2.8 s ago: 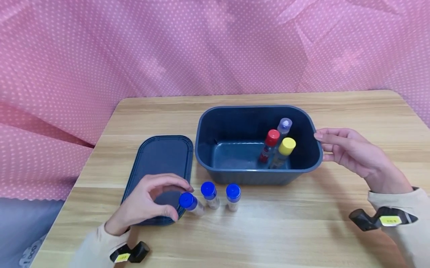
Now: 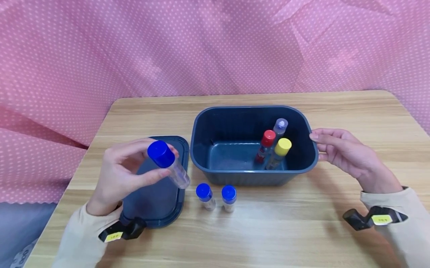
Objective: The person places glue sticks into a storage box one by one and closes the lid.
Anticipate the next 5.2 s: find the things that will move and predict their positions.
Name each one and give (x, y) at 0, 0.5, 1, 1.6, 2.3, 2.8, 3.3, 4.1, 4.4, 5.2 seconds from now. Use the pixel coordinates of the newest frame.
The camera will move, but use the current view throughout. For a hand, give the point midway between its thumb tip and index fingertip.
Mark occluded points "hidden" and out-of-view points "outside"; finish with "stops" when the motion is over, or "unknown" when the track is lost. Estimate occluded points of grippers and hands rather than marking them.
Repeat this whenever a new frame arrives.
blue-capped glue stick: (169, 165) (172, 156) (175, 147) (190, 137) (206, 132) (214, 131) (216, 128) (221, 134) stops
left hand: (167, 163) (168, 150) (174, 140) (188, 133) (204, 126) (212, 127) (214, 123) (221, 130) (222, 127) (221, 131)

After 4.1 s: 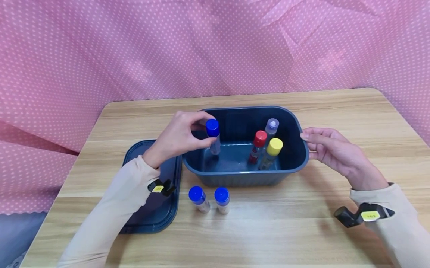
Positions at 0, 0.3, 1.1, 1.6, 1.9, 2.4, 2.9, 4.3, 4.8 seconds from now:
left hand: (213, 132) (214, 129) (214, 133) (214, 132) (208, 129) (189, 139) (183, 167) (200, 203) (200, 204)

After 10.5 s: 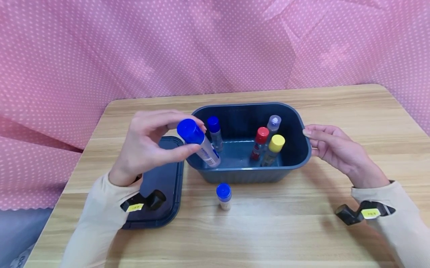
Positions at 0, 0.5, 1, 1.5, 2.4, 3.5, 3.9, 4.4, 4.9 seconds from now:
blue-capped glue stick: (200, 144) (201, 144) (203, 147) (203, 148) (210, 153) (214, 156) stops
left hand: (196, 138) (198, 139) (201, 142) (201, 144) (208, 151) (214, 154) stops

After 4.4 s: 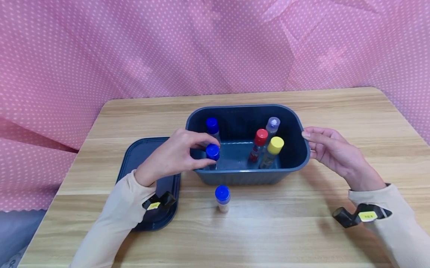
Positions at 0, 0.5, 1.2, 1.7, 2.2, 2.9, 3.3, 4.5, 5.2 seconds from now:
left hand: (213, 156) (214, 156) (214, 155) (214, 156) (214, 156) (215, 156) (214, 155) (211, 148) (196, 162)

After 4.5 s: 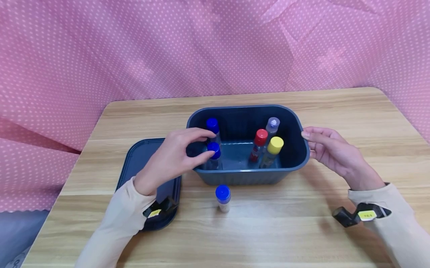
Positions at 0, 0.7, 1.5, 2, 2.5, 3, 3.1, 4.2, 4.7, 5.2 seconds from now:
left hand: (211, 147) (197, 161) (219, 195) (224, 195) (224, 197) (224, 198) (223, 198) (223, 197) (224, 198) (226, 203)

